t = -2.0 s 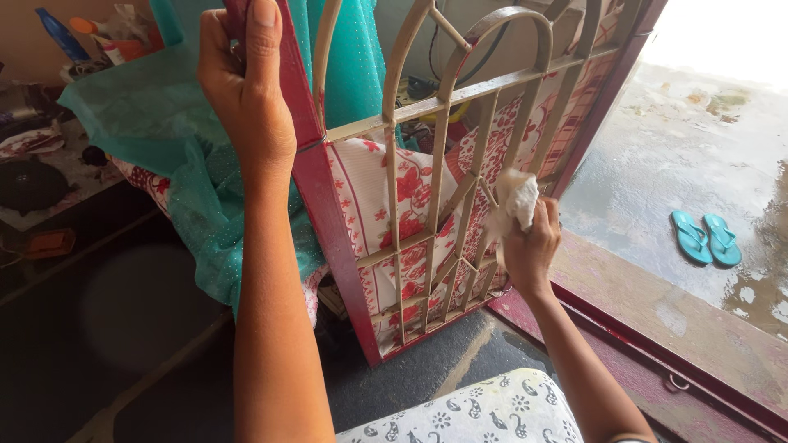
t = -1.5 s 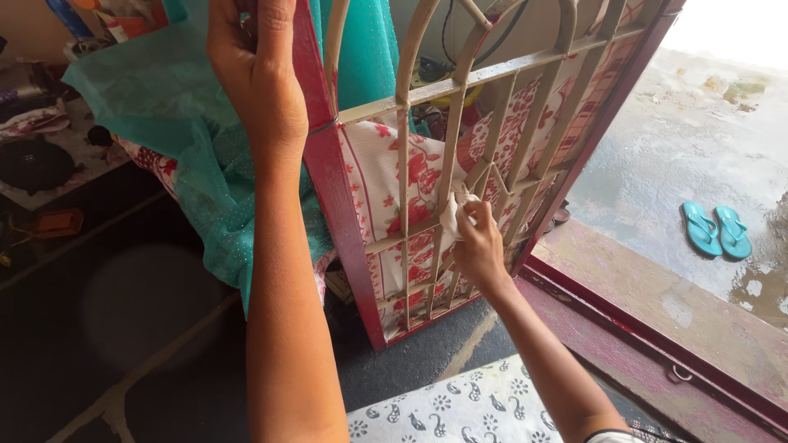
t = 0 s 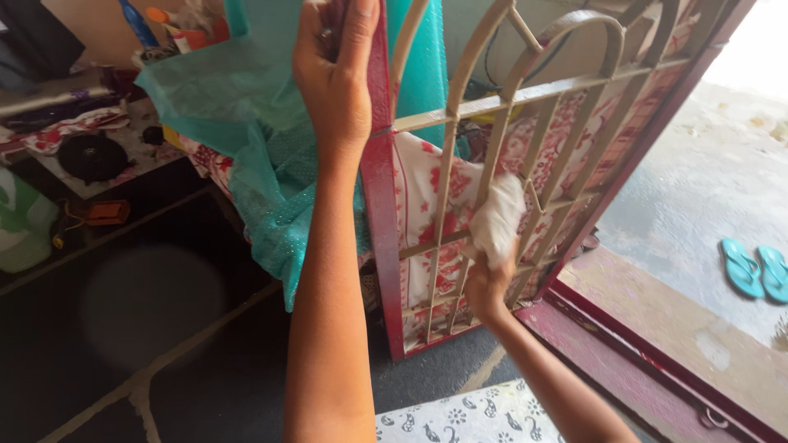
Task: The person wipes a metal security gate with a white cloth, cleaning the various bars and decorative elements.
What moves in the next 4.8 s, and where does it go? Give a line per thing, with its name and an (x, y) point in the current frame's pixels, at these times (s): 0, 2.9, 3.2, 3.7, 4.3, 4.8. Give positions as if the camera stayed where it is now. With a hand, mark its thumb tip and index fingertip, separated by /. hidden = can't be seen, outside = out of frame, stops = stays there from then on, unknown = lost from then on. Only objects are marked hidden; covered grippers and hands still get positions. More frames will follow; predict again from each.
white cleaning cloth: (497, 219) (481, 243) (463, 271) (542, 203) (595, 215) (573, 222)
right hand: (480, 239)/(482, 221) (465, 269)/(462, 243) (482, 283)/(474, 265) (506, 210)/(503, 186) (592, 221)/(600, 208) (571, 228)/(569, 219)

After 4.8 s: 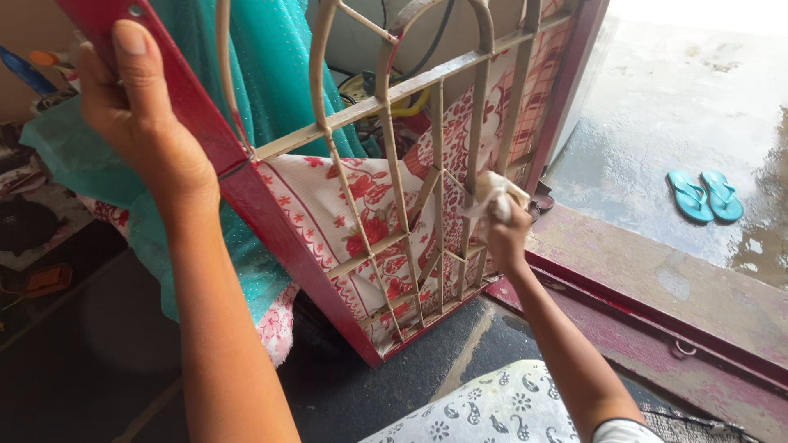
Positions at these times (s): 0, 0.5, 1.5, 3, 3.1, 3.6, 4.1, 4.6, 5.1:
white cleaning cloth: (495, 197) (539, 153) (496, 195) (501, 193) (500, 196) (496, 193) (498, 211) (525, 256) (491, 246)
left hand: (123, 37)/(153, 70) (123, 40)/(146, 53) (137, 74)/(168, 85) (415, 183)/(395, 172) (425, 183)/(402, 170) (406, 258)/(378, 238) (342, 290)/(317, 295) (342, 297)/(310, 291) (342, 299)/(309, 295)
right hand: (495, 204)/(491, 195) (526, 170)/(517, 149) (494, 195)/(495, 184) (486, 197)/(495, 187) (486, 197)/(494, 188) (482, 197)/(492, 186) (488, 216)/(494, 206) (498, 248)/(504, 247) (495, 268)/(491, 250)

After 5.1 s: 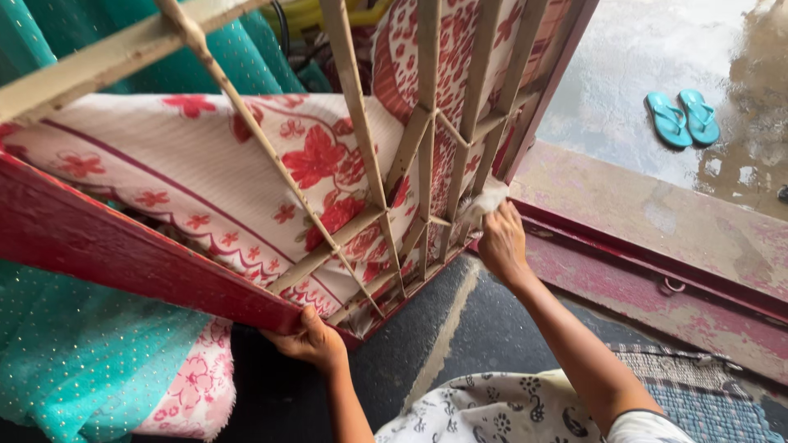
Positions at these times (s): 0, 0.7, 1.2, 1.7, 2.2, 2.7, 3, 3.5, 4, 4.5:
white cleaning cloth: (486, 202) (479, 204) (465, 174) (454, 202) (459, 209) (447, 220) (453, 214) (465, 209) (472, 231) (461, 220)
left hand: (308, 308)/(265, 303) (307, 310)/(274, 305) (304, 307)/(273, 301) (306, 308)/(275, 302) (307, 307)/(277, 303) (306, 307)/(279, 304) (306, 307)/(284, 304) (308, 306)/(280, 302) (305, 310)/(267, 302) (303, 308)/(267, 302)
right hand: (492, 229)/(486, 207) (466, 231)/(462, 210) (459, 183)/(466, 158) (444, 183)/(441, 186) (448, 224)/(453, 208) (440, 246)/(434, 226) (448, 245)/(445, 226) (453, 223)/(471, 196) (450, 245)/(452, 224) (463, 232)/(464, 222)

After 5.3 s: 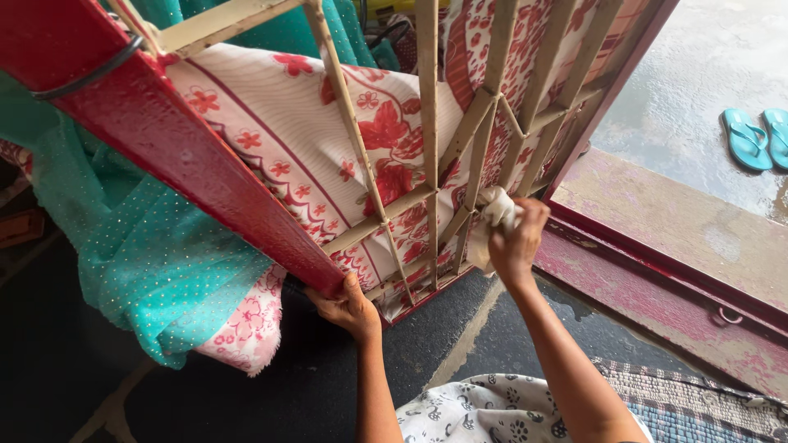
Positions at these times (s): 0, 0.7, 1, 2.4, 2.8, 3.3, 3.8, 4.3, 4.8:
white cleaning cloth: (495, 215) (503, 211) (484, 238) (426, 202) (428, 228) (403, 244) (394, 236) (404, 271) (423, 271)
right hand: (496, 220)/(511, 201) (494, 223)/(488, 210) (489, 239)/(490, 241) (419, 208)/(422, 189) (427, 235)/(422, 217) (390, 264)/(391, 242) (381, 241)/(381, 241) (417, 283)/(407, 254) (426, 299)/(415, 274)

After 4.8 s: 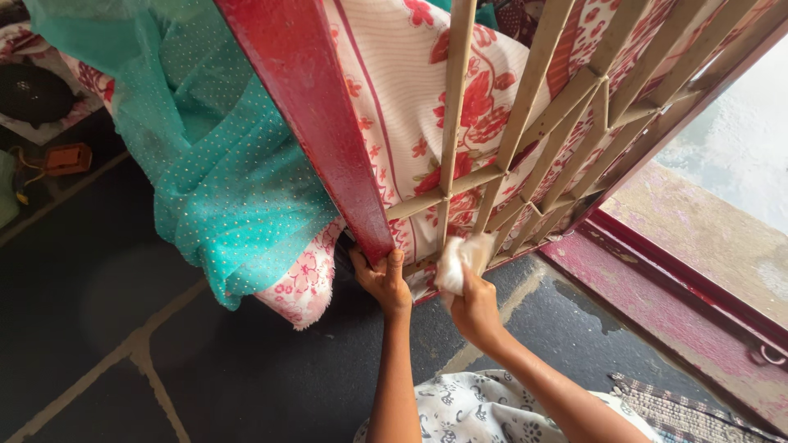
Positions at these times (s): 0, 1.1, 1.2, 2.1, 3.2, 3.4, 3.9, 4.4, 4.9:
white cleaning cloth: (461, 261) (428, 253) (410, 242) (416, 275) (409, 253) (426, 265) (440, 293) (522, 230) (517, 140)
left hand: (396, 250)/(374, 237) (353, 261)/(354, 225) (343, 262)/(354, 225) (363, 256)/(368, 228) (331, 268)/(336, 247) (348, 265)/(357, 238) (388, 252)/(377, 241) (384, 255)/(368, 238) (379, 255)/(366, 236)
right hand: (460, 289)/(452, 262) (422, 267)/(412, 253) (389, 260)/(384, 250) (393, 290)/(392, 275) (387, 279)/(363, 276) (398, 301)/(377, 298) (413, 321)/(407, 316) (518, 229)/(512, 208) (488, 152)/(503, 122)

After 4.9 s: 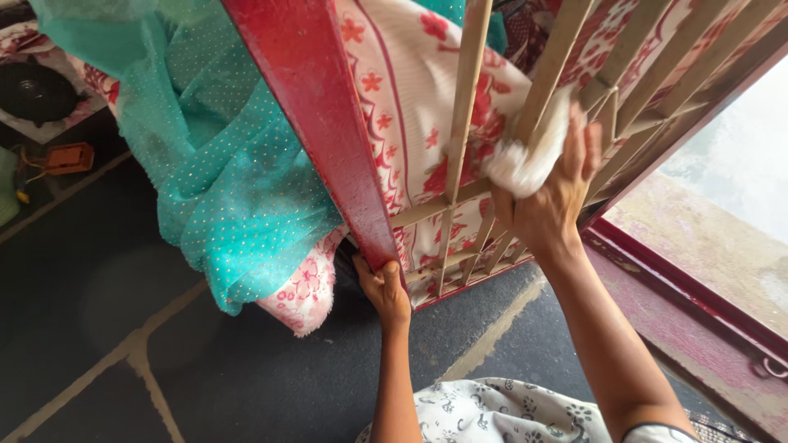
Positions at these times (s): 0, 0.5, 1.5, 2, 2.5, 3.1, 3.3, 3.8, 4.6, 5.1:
white cleaning cloth: (532, 153) (523, 185) (481, 195) (433, 197) (433, 223) (648, 180) (620, 111) (621, 151) (634, 149) outside
right hand: (504, 163)/(519, 135) (499, 179)/(512, 163) (449, 219)/(455, 192) (430, 212)/(433, 186) (435, 243)/(433, 217) (612, 182)/(661, 158) (594, 127)/(580, 118) (591, 165)/(600, 145) (619, 161)/(607, 158) outside

